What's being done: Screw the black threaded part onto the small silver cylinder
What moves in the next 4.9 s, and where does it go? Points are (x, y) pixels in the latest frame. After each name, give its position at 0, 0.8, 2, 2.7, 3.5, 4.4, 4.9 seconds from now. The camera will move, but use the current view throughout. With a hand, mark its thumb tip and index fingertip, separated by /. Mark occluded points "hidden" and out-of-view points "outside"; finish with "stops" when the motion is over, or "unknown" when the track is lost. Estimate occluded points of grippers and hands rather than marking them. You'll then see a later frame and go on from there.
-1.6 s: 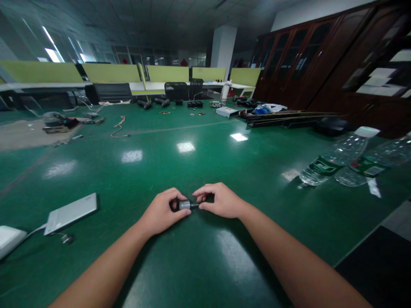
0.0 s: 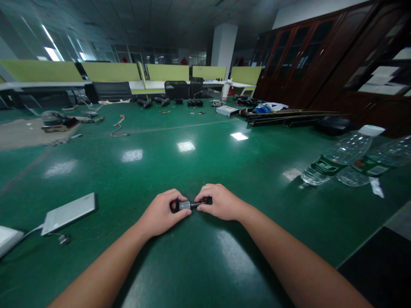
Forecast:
black threaded part: (204, 201) (212, 198) (205, 201) (202, 203) (207, 201) (213, 199) (206, 201)
right hand: (199, 208)/(194, 205) (207, 205)/(204, 202) (199, 208)/(192, 202) (197, 209)/(192, 206) (203, 208)/(198, 205) (206, 207)/(203, 204) (200, 207)/(193, 201)

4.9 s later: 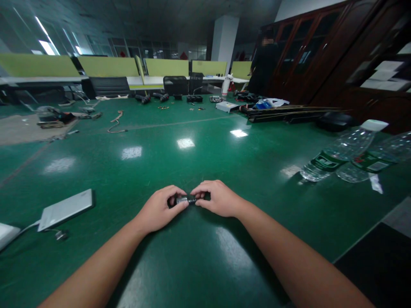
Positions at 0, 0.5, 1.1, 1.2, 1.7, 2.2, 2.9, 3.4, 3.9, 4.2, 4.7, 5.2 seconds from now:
right hand: (197, 203)/(190, 197) (194, 206)/(188, 202) (194, 205)/(190, 202) (195, 206)/(190, 202) (199, 206)/(193, 202) (201, 205)/(198, 202) (206, 202)/(202, 199) (197, 205)/(192, 201) (196, 203)/(190, 198) (194, 204)/(188, 201) (190, 206)/(187, 201) (195, 205)/(190, 202)

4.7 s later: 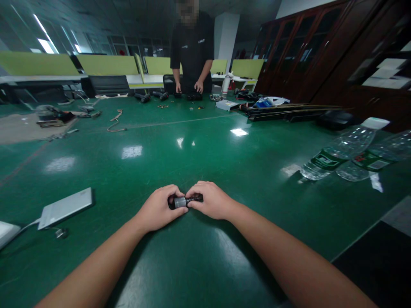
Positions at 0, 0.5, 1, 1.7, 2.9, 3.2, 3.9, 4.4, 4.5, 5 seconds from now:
black threaded part: (195, 198) (199, 198) (203, 196) (209, 192) (198, 197) (198, 198) (200, 197) (205, 196) (207, 196) (211, 193)
right hand: (189, 205)/(186, 200) (194, 204)/(189, 201) (198, 204)/(194, 201) (206, 199)/(201, 195) (192, 204)/(187, 200) (191, 204)/(187, 200) (194, 204)/(190, 201) (201, 204)/(195, 201) (203, 203)/(197, 199) (206, 200)/(200, 197)

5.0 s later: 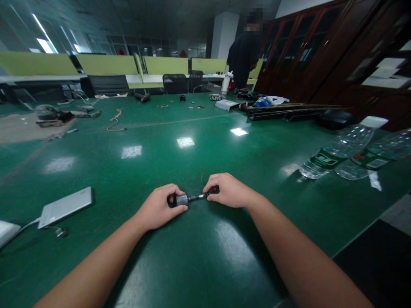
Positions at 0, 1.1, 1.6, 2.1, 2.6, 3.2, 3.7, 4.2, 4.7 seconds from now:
black threaded part: (212, 191) (200, 197) (200, 197) (203, 196) (207, 194) (213, 190) (202, 195) (204, 194) (199, 197)
right hand: (207, 198)/(202, 195) (195, 203)/(189, 199) (195, 203)/(191, 200) (198, 203)/(193, 200) (202, 202)/(197, 199) (208, 198)/(204, 195) (199, 201)/(189, 194) (198, 199)/(191, 196) (194, 203)/(189, 200)

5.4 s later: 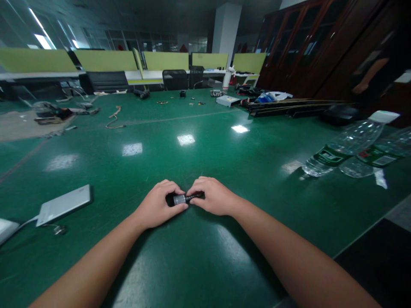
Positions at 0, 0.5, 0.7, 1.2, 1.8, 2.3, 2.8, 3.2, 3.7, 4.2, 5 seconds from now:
black threaded part: (197, 195) (199, 194) (201, 194) (205, 192) (206, 190) (199, 193) (195, 195) (196, 195) (199, 195) (203, 193) (203, 192)
right hand: (191, 201)/(186, 199) (194, 200)/(188, 198) (195, 200)/(189, 198) (201, 198)/(195, 196) (200, 198)/(193, 193) (192, 199)/(186, 198) (189, 202)/(182, 197) (191, 202)/(185, 199) (193, 201)/(188, 199) (198, 200)/(193, 197) (198, 200)/(189, 194)

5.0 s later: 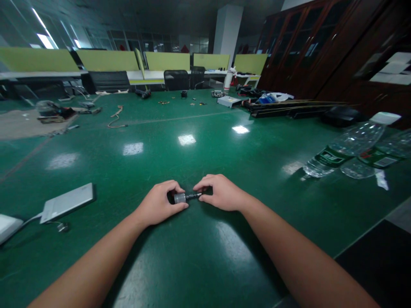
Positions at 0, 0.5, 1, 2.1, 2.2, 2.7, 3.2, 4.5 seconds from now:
black threaded part: (205, 191) (203, 191) (199, 194) (205, 191) (207, 191) (213, 188) (203, 192) (198, 194)
left hand: (186, 205)/(182, 198) (188, 203)/(186, 195) (189, 204)/(187, 196) (190, 202)/(190, 196) (190, 202)/(189, 196) (189, 202)/(189, 196) (189, 203)/(190, 196) (183, 205)/(181, 199)
right hand: (201, 198)/(192, 193) (197, 197)/(190, 192) (193, 199)/(188, 197) (199, 198)/(195, 196) (201, 197)/(197, 195) (208, 194)/(204, 192) (198, 199)/(191, 194) (192, 200)/(187, 197)

